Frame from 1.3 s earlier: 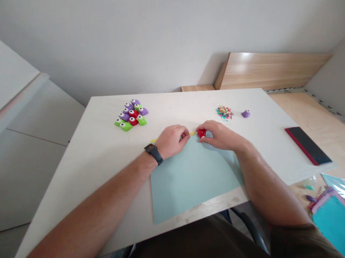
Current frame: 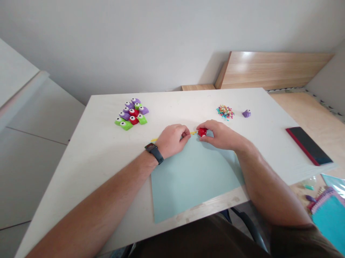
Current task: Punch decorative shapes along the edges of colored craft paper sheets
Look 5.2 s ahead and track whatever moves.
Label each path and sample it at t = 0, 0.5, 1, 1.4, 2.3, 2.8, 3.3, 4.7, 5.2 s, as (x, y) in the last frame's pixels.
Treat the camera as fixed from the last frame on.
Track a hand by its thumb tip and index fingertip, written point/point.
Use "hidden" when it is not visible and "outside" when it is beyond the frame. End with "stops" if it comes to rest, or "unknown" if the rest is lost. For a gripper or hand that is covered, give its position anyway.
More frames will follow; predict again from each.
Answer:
right hand: (201, 139)/(197, 132) (202, 137)/(198, 131) (201, 137)/(198, 131) (202, 138)/(198, 131) (203, 136)/(198, 129) stops

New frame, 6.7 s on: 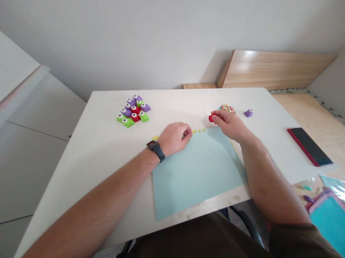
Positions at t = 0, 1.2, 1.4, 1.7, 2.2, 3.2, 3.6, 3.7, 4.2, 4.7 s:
red craft paper punch: (212, 118) (219, 112) (219, 113) (220, 113) (222, 112) (219, 114) (222, 112) (226, 110) (246, 101) (249, 99)
light blue paper sheet: (196, 172) (196, 171) (195, 171) (194, 172) (188, 172) stops
yellow paper sheet: (196, 131) (196, 131) (196, 131) (194, 131) (192, 133) (227, 144) stops
left hand: (191, 134)/(190, 136) (190, 134)/(190, 136) (190, 135)/(190, 137) (189, 135)/(188, 136) (186, 136)/(186, 137) (216, 117)/(214, 118) (215, 118)/(213, 119) (214, 118)/(212, 119) (222, 118)/(220, 121) (221, 112)/(217, 115)
right hand: (213, 117)/(210, 116) (222, 108)/(218, 114) (224, 106)/(218, 114) (225, 104)/(218, 113) (227, 104)/(219, 113) (222, 107)/(218, 116) (226, 105)/(221, 113) (229, 103)/(222, 111) (250, 95)/(242, 99) (254, 93)/(247, 97)

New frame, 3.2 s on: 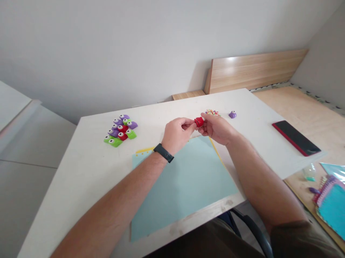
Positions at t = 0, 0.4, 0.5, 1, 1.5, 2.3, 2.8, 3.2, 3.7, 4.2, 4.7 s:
red craft paper punch: (199, 122) (203, 119) (205, 116) (221, 106) (224, 103) (206, 117) (194, 128) (192, 136) (192, 136) (192, 139) (192, 140)
left hand: (197, 124)/(197, 126) (197, 125)/(196, 127) (196, 125)/(195, 127) (207, 124)/(206, 126) (205, 118)/(202, 121) (180, 147)/(178, 141) (179, 147)/(178, 146) stops
right hand: (201, 114)/(199, 123) (205, 112)/(201, 120) (208, 110)/(202, 118) (224, 100)/(217, 105) (228, 98)/(221, 102) (209, 107)/(202, 118) (192, 135)/(192, 128) (193, 142)/(188, 136) (193, 143)/(187, 138) (193, 145)/(187, 138) (193, 146)/(189, 140)

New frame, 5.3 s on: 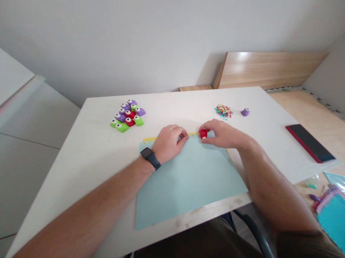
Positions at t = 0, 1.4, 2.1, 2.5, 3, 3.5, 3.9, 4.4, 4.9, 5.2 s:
right hand: (203, 140)/(201, 135) (202, 140)/(202, 138) (202, 140)/(201, 138) (202, 140)/(201, 138) (202, 140)/(200, 137) (202, 140)/(200, 137) (203, 138)/(201, 135) (202, 136)/(198, 131) (200, 136)/(196, 130) (201, 133)/(197, 127)

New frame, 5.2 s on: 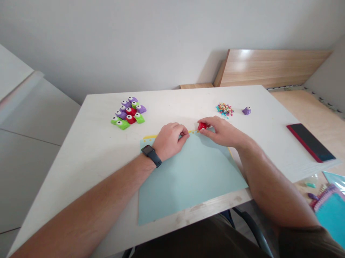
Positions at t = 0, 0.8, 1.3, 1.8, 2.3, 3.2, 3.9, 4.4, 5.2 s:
red craft paper punch: (202, 127) (209, 124) (210, 125) (210, 124) (210, 129) stops
right hand: (202, 131)/(198, 125) (209, 127)/(204, 122) (211, 129)/(205, 123) (211, 128)/(205, 122) (210, 134)/(205, 129) (208, 137)/(206, 133) stops

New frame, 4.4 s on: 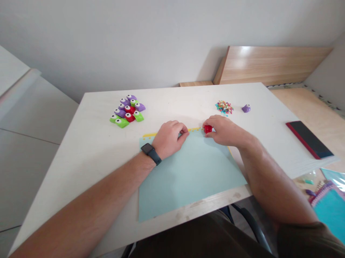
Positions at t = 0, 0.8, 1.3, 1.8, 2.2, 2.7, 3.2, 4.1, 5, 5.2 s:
light blue paper sheet: (189, 170) (189, 170) (188, 170) (188, 170) (188, 171) (188, 170) (188, 170) (188, 170) (187, 161) (187, 161)
left hand: (188, 133)/(186, 135) (187, 134)/(187, 135) (193, 136)/(190, 128) (210, 138)/(207, 127) (209, 138)/(205, 129) (209, 137)/(206, 128) (210, 137)/(208, 127) (209, 137)/(205, 129) (203, 132)/(204, 123) (202, 128)/(204, 123)

